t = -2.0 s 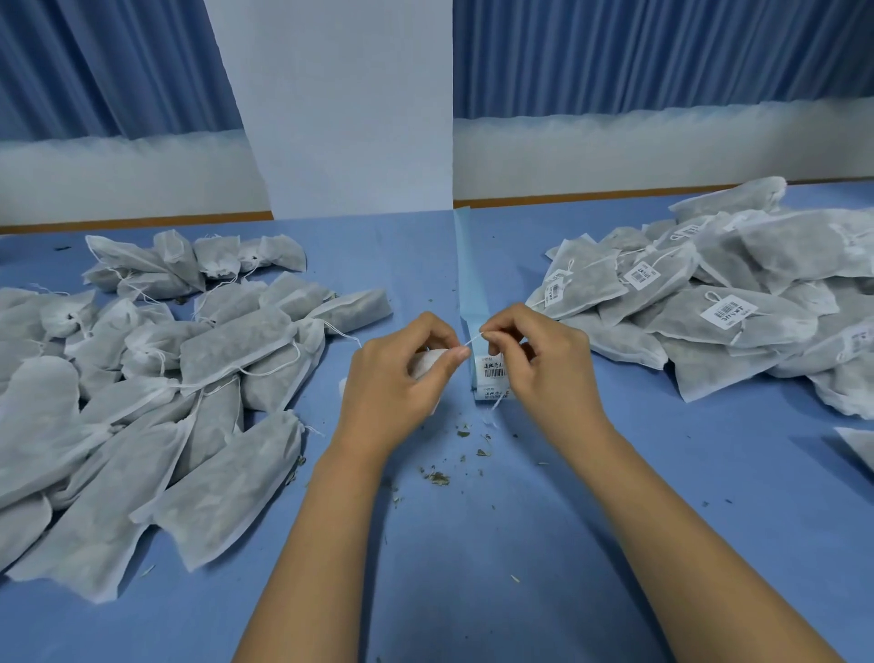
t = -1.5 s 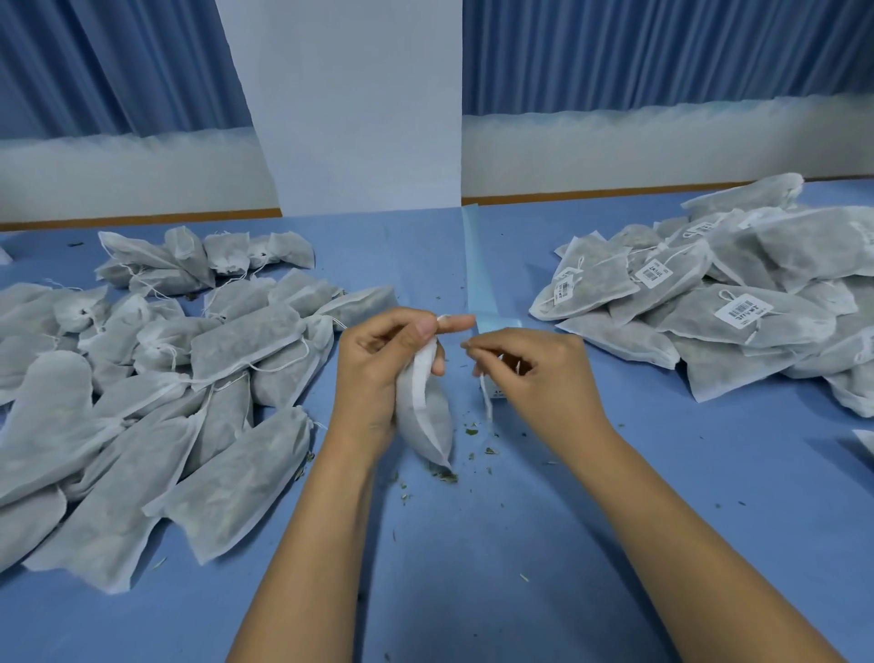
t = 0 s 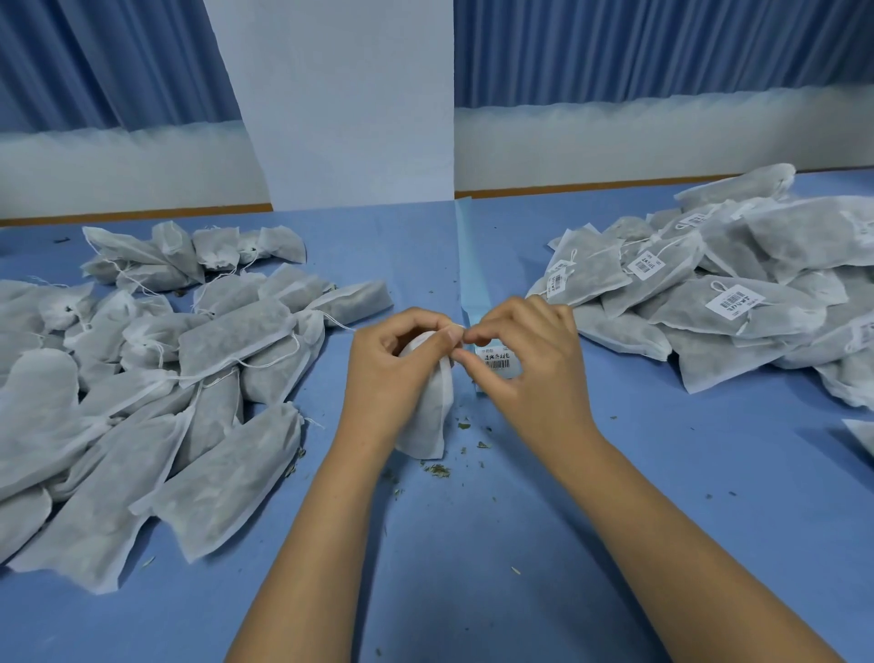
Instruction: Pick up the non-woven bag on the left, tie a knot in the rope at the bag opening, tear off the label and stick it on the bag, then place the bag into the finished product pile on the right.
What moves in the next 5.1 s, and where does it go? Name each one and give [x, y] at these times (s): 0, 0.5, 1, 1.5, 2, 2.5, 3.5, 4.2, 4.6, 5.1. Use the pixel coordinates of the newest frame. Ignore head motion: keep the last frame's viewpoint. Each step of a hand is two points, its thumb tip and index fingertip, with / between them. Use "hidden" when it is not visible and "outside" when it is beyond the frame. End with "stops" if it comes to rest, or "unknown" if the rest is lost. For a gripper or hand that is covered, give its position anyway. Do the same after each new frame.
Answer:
white non-woven drawstring bag: [427, 402] [402, 414] [416, 396] [434, 362] [436, 312] [450, 331] [409, 356] [439, 321] [418, 322] [442, 321]
roll of barcode labels: [496, 362] [496, 362] [496, 362] [496, 363] [495, 364] [494, 383] [494, 359] [488, 373] stops
white barcode label: hidden hidden hidden hidden [495, 358] [484, 347] [431, 301] [494, 339] [496, 308] [463, 330]
left hand: [453, 330]/[463, 338] [452, 338]/[457, 347] [414, 323]/[402, 344] [402, 300]/[392, 282] [440, 329]/[451, 319] [486, 375]/[478, 336] [408, 305]/[413, 301] [475, 334]/[459, 317] [427, 320]/[437, 284] [471, 341]/[474, 288]
right hand: [455, 337]/[468, 337] [531, 299]/[531, 305] [427, 363]/[433, 370] [439, 360]/[438, 366] [498, 388]/[505, 354] [492, 346]/[512, 352] [497, 346]/[536, 343] [497, 322]/[493, 350] [514, 309]/[517, 321] [468, 334]/[477, 344]

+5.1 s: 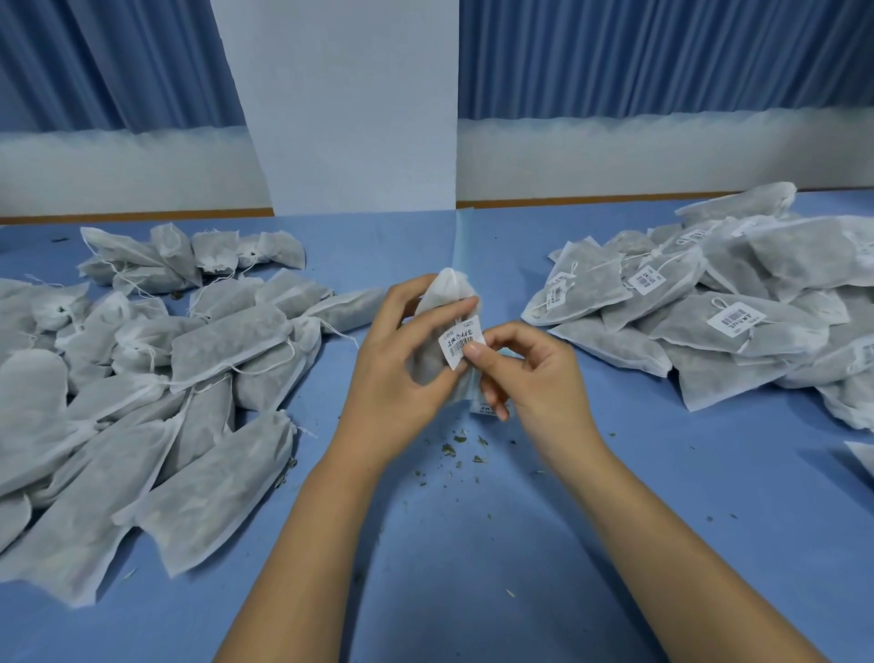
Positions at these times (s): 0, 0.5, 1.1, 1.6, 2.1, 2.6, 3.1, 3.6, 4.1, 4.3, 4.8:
white non-woven drawstring bag: [440, 332] [439, 336] [468, 354] [521, 362] [631, 321] [755, 262] stops
roll of barcode labels: [482, 394] [482, 394] [482, 394] [482, 394] [482, 394] [482, 394] [495, 380] [497, 403] [488, 398] [491, 393] [473, 383]
white barcode label: [462, 342] [454, 342] [468, 343] [532, 325] [638, 289] [769, 240] stops
left hand: [469, 353]/[473, 299] [449, 335]/[467, 296] [455, 317]/[429, 262] [549, 328]/[511, 281] [630, 307]/[575, 282] [630, 345]/[629, 319] [472, 368]/[473, 380] [471, 312]/[480, 339] [466, 342]/[477, 351] [475, 349]/[461, 310] [440, 332]/[409, 303]
right hand: [466, 346]/[475, 357] [473, 339]/[469, 350] [472, 334]/[492, 317] [557, 307]/[549, 329] [664, 350]/[653, 348] [635, 362]/[627, 340] [502, 418]/[498, 366] [493, 413]/[501, 362] [482, 361]/[492, 350] [480, 364]/[495, 335] [469, 377]/[484, 345]

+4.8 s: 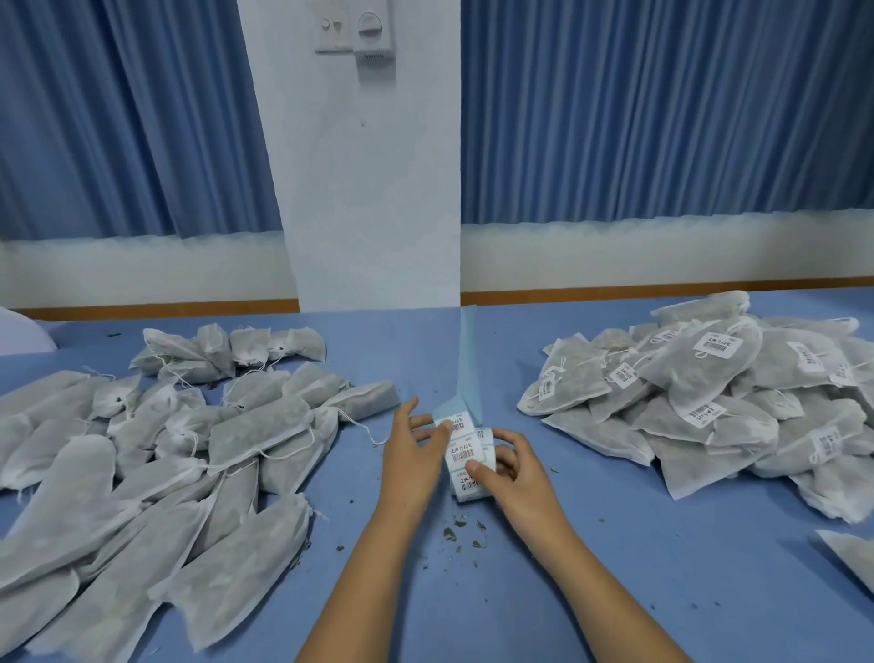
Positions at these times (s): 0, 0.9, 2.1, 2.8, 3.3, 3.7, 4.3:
white non-woven drawstring bag: [298, 457] [321, 431] [387, 490] [357, 509] [364, 505] [390, 517] [391, 513]
left hand: [442, 422]/[416, 395] [372, 416]/[363, 412] [435, 444]/[437, 438] [417, 442]/[422, 447] [414, 431]/[426, 422] [458, 469]/[457, 470] [433, 424]/[431, 436]
right hand: [467, 464]/[481, 434] [480, 412]/[492, 388] [424, 449]/[418, 440] [479, 408]/[473, 413] [429, 444]/[430, 454] [469, 417]/[468, 424] [432, 435]/[439, 434]

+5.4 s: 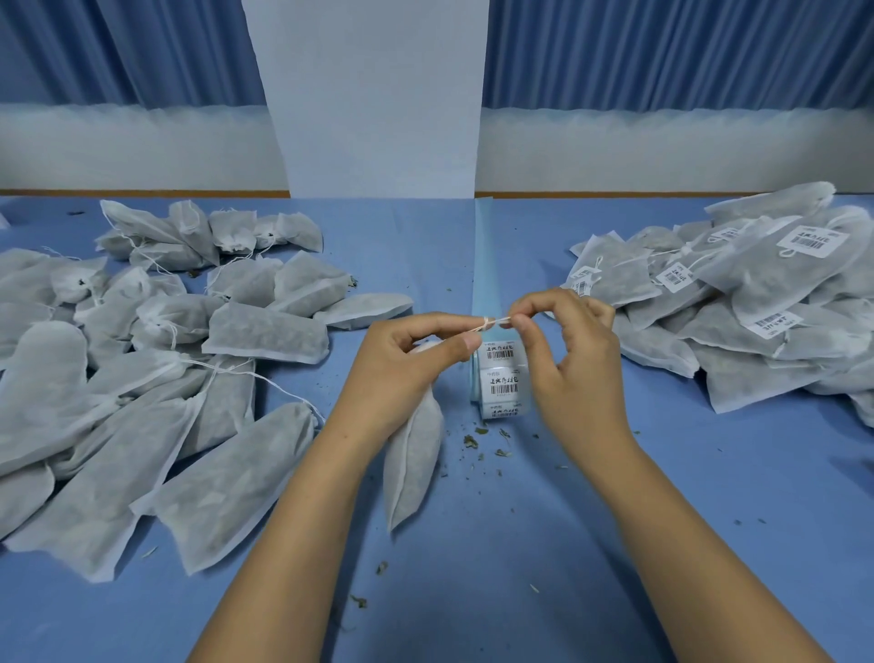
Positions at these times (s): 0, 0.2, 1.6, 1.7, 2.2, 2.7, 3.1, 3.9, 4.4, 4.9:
white non-woven drawstring bag: [412, 440] [396, 433] [399, 336] [396, 327] [461, 335] [449, 338] [427, 352] [434, 325] [420, 316] [411, 331]
roll of barcode labels: [500, 383] [500, 383] [500, 383] [500, 383] [488, 394] [485, 390] [484, 387] stops
white barcode label: [498, 353] [498, 353] [498, 353] [498, 353] [497, 350] [490, 346] [465, 320] [495, 351] [488, 340] [477, 326]
left hand: [475, 334]/[489, 321] [460, 331]/[472, 325] [390, 317]/[402, 256] [380, 316]/[409, 296] [486, 377]/[491, 336] [477, 356]/[478, 341] [446, 316]/[453, 314] [474, 329]/[466, 297] [477, 338]/[447, 284] [427, 324]/[436, 275]
right hand: [519, 313]/[509, 321] [544, 312]/[530, 315] [502, 336]/[509, 318] [510, 360]/[530, 336] [489, 375]/[492, 360] [480, 374]/[490, 361] [478, 385]/[486, 363] [518, 299]/[508, 360] [512, 331]/[519, 319] [485, 331]/[498, 304]

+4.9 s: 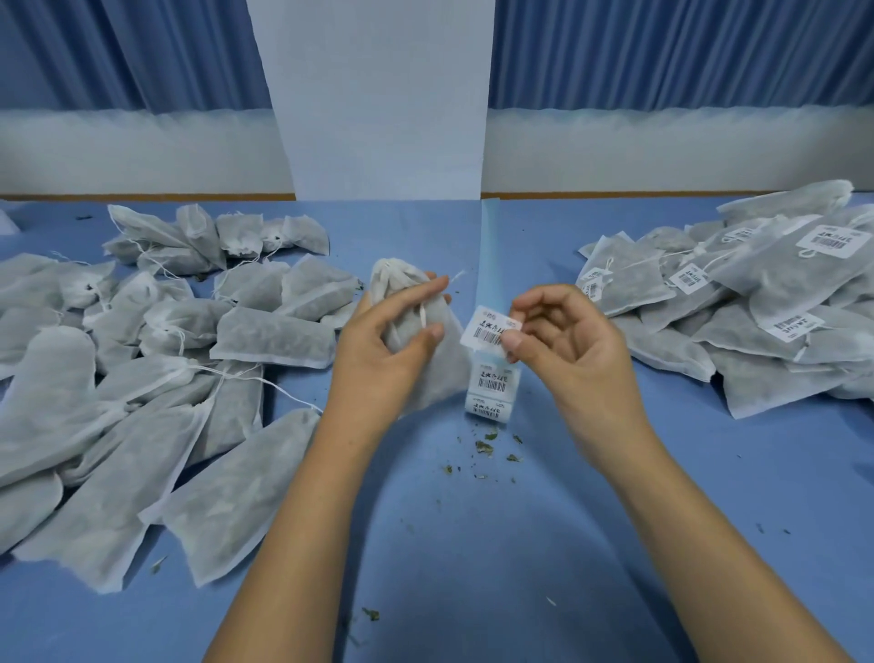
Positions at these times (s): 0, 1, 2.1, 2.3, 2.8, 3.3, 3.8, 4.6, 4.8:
white non-woven drawstring bag: [423, 336] [447, 336] [447, 332] [460, 309] [575, 330] [552, 282] stops
white non-woven drawstring bag: [232, 496] [232, 496] [232, 496] [232, 496] [229, 503] [313, 416] [471, 342] [413, 396] [393, 424]
white barcode label: [492, 331] [459, 327] [453, 331] [463, 306] [584, 298] hidden hidden hidden hidden
left hand: [439, 329]/[448, 279] [462, 327]/[458, 253] [435, 291]/[403, 277] [421, 285]/[396, 266] [360, 421]/[346, 387] [370, 350]/[378, 276] [477, 328]/[481, 295] [464, 348]/[458, 356] [459, 359]/[461, 371]
right hand: [499, 336]/[513, 309] [482, 336]/[516, 296] [457, 359]/[471, 324] [465, 347]/[475, 323] [575, 326]/[574, 336] [621, 316]/[619, 301] [469, 363]/[466, 330] [555, 314]/[548, 319] [565, 311]/[555, 312]

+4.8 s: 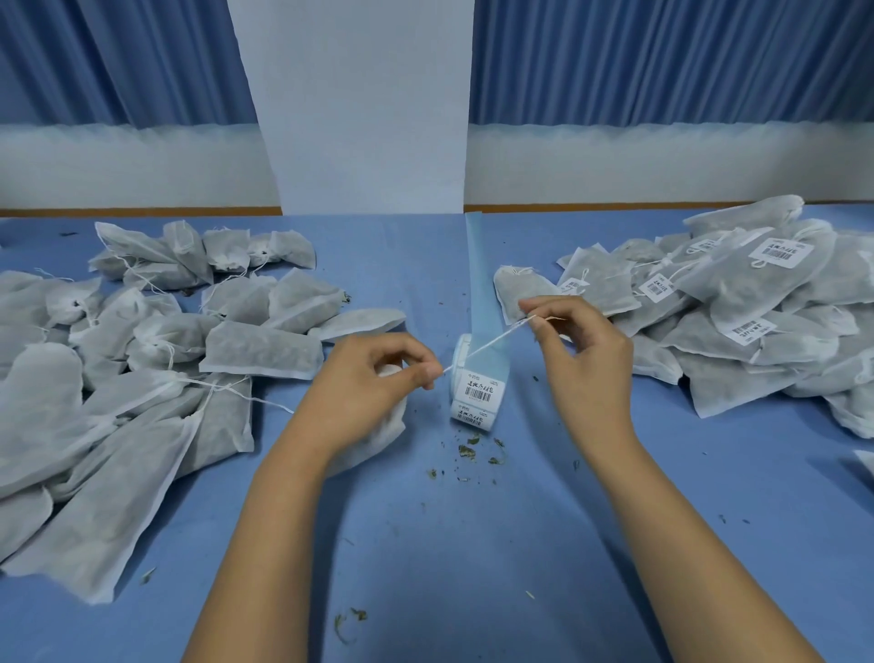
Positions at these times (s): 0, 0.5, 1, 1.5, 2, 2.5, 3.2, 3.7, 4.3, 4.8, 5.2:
white non-woven drawstring bag: [374, 427] [388, 415] [410, 430] [409, 420] [408, 435] [412, 437] [409, 442] [408, 450] [405, 450] [389, 374] [394, 363]
left hand: [439, 367]/[441, 379] [433, 332]/[444, 313] [478, 386]/[481, 392] [441, 340]/[451, 344] [455, 351]/[461, 354] [454, 351]/[458, 359] [471, 345]/[470, 346] [458, 351]/[468, 360] [469, 405]/[470, 394] [365, 310]/[386, 292] [351, 296]/[369, 262]
right hand: [538, 320]/[529, 321] [476, 367]/[472, 373] [493, 343]/[488, 346] [462, 368]/[457, 372] [452, 373]/[451, 383] [464, 353]/[464, 366] [471, 351]/[467, 362] [453, 356]/[466, 353] [546, 319]/[536, 324] [429, 381]/[425, 399] [431, 383]/[429, 389]

